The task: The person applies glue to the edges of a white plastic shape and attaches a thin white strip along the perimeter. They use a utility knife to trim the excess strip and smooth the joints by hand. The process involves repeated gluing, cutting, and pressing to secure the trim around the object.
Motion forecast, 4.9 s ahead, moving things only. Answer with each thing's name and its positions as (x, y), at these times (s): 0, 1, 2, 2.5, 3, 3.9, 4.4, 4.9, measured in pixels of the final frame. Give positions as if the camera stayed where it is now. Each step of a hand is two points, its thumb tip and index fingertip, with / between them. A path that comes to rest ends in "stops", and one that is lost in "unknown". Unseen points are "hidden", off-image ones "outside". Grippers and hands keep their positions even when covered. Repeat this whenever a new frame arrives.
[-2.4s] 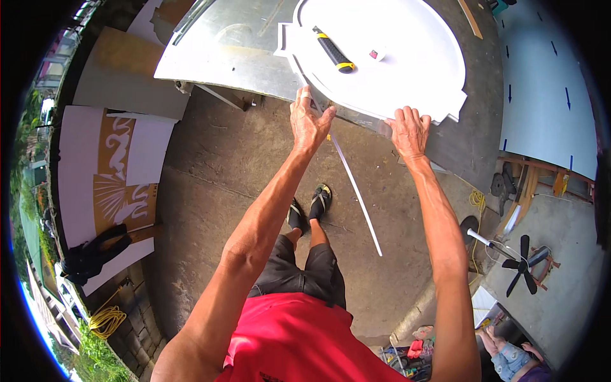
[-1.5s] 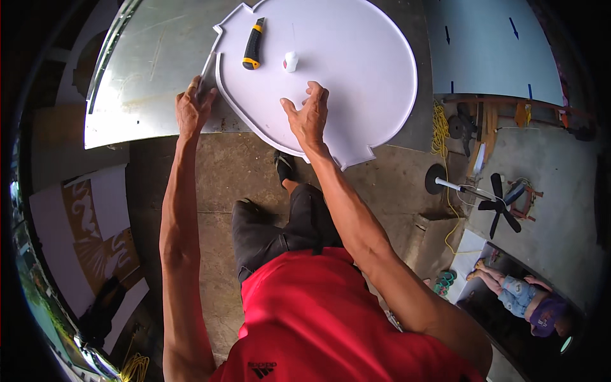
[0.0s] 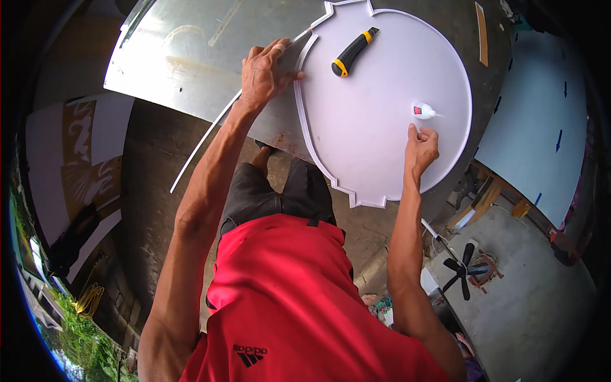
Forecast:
thin white plastic strip: (229, 105) (241, 93) (242, 93) (245, 103) (282, 113) (305, 140) (345, 138) (362, 127)
left hand: (298, 72)/(288, 41) (312, 34)/(306, 31) (315, 35)/(306, 32) (315, 35)/(307, 32) (313, 38)/(310, 31) (316, 54)/(316, 44) (329, 47)/(326, 44) (341, 53)/(330, 48)
right hand: (411, 128)/(418, 130) (322, 28)/(319, 20) (321, 29)/(320, 22) (319, 27)/(324, 27) (322, 28)/(324, 26) (324, 21)/(326, 21) (326, 17)/(328, 17) (327, 20)/(326, 16)

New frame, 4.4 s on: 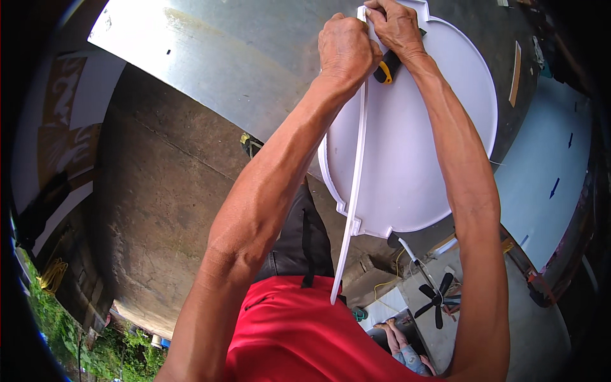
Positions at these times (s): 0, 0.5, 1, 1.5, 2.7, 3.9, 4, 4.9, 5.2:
thin white plastic strip: (360, 153) (383, 144) (362, 142) (366, 124) (406, 126) (396, 129) (401, 127) (396, 131) (398, 139)
black and yellow utility knife: (390, 65) (390, 65) (390, 65) (420, 66) (430, 35) stops
left hand: (366, 41)/(362, 36) (381, 51)/(366, 42) (365, 40)/(348, 32) (371, 54)/(357, 44) (357, 26)/(365, 16) (354, 25)/(358, 17) stops
right hand: (370, 6)/(371, 7) (368, 10)/(367, 6) (361, 12)/(358, 10) (394, 53)/(410, 44) (365, 44)/(370, 41) (369, 49)/(372, 34) stops

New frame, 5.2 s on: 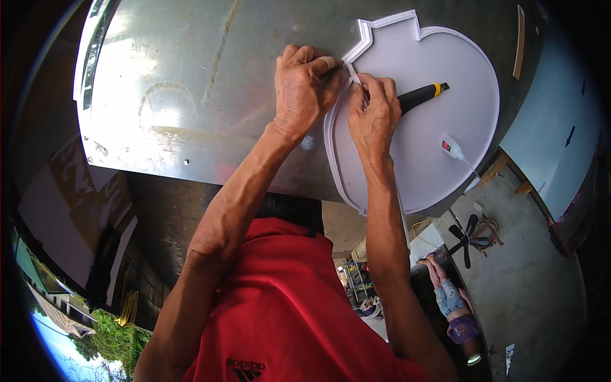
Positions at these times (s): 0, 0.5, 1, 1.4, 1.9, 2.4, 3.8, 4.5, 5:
thin white plastic strip: (394, 174) (356, 78) (351, 70) (355, 79) (385, 157) (382, 157) (379, 94) (443, 54) (436, 28)
black and yellow utility knife: (415, 97) (415, 97) (415, 97) (415, 97) (415, 97) (429, 95) (258, 41) stops
small white glue bottle with red label: (452, 147) (452, 147) (452, 147) (452, 147) (452, 147) (454, 139) outside stops
left hand: (340, 74)/(340, 63) (347, 76)/(340, 64) (358, 78)/(342, 72) (338, 59)/(348, 47) (345, 71)/(355, 63) (407, 105)/(418, 82) (347, 81)/(346, 45) (349, 85)/(347, 55) (349, 80)/(346, 58)
right hand: (359, 87)/(360, 75) (361, 88)/(360, 77) (361, 88)/(361, 77) (354, 87)/(359, 75) (411, 150)/(425, 154) (447, 131)/(454, 129) (378, 100)/(379, 89) (402, 58)/(392, 53) (400, 46)/(389, 41)

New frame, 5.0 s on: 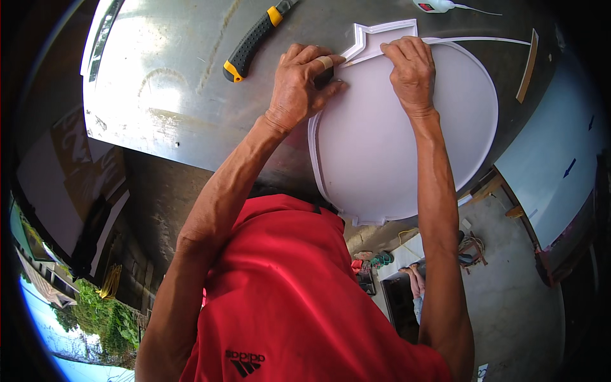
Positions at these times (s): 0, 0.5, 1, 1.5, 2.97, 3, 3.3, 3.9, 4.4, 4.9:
thin white plastic strip: (435, 40) (443, 39) (440, 38) (440, 39) (349, 92) (349, 93) (350, 90) (367, 167) (375, 192) (366, 156)
black and yellow utility knife: (254, 38) (254, 38) (254, 38) (254, 38) (254, 38) (254, 38) (254, 38) (254, 38) (257, 26) (395, 72)
left hand: (340, 83)/(340, 61) (336, 71)/(331, 64) (330, 68)/(326, 64) (333, 69)/(328, 66) (331, 62)/(329, 55) (331, 62)/(330, 55) (331, 61)/(327, 52) (350, 85)/(333, 68) (355, 86)/(337, 75) (354, 84)/(340, 72)
right hand: (397, 55)/(387, 49) (394, 52)/(390, 54) (393, 53)/(386, 51) (390, 52)/(386, 52) (349, 104)/(354, 100) (349, 104)/(353, 99) (352, 103)/(354, 97) (317, 58)/(314, 37) (250, 36)/(244, 10) (393, 82)/(396, 66)

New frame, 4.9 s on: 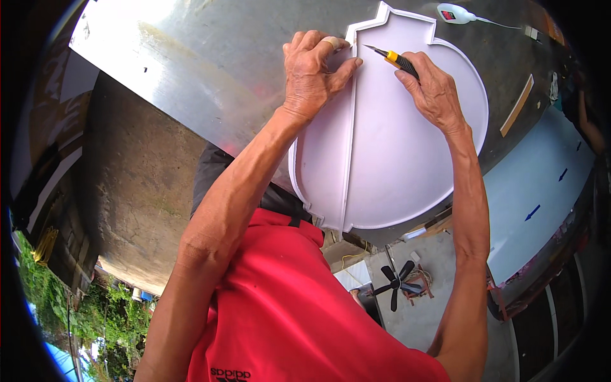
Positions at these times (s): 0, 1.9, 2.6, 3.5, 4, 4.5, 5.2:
black and yellow utility knife: (401, 62) (392, 55) stops

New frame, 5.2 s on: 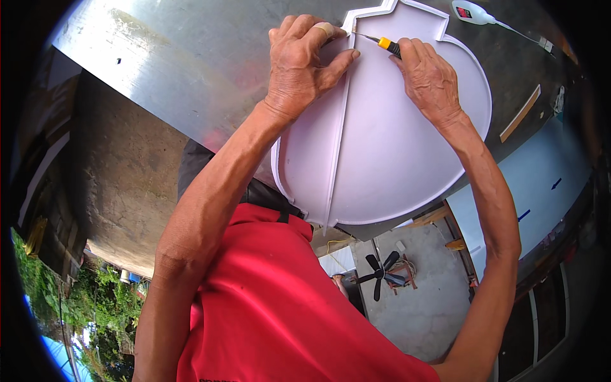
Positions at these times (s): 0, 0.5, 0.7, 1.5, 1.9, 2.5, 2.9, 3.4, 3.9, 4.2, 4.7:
thin white plastic strip: (340, 138) (340, 139) (340, 139) (341, 134) (340, 132) (328, 134) (347, 49) (328, 127) (328, 128) (328, 127) (318, 127)
black and yellow utility knife: (393, 48) (393, 46) (395, 45) (393, 49) (391, 47) (446, 75) stops
left hand: (354, 55)/(342, 35) (353, 58)/(341, 37) (353, 58)/(342, 37) (352, 59)/(342, 37) (349, 60)/(342, 40) (331, 36)/(338, 28) (351, 8)/(369, 7) (359, 11)/(363, 12) (359, 9)/(368, 15) (357, 8)/(364, 10) (351, 11)/(358, 9)
right hand: (395, 56)/(403, 51) (396, 53)/(405, 50) (397, 53)/(405, 49) (408, 59)/(408, 52) (405, 60)/(406, 51) (384, 80)/(393, 70) (346, 36)/(367, 36) (346, 39)/(349, 41) stops

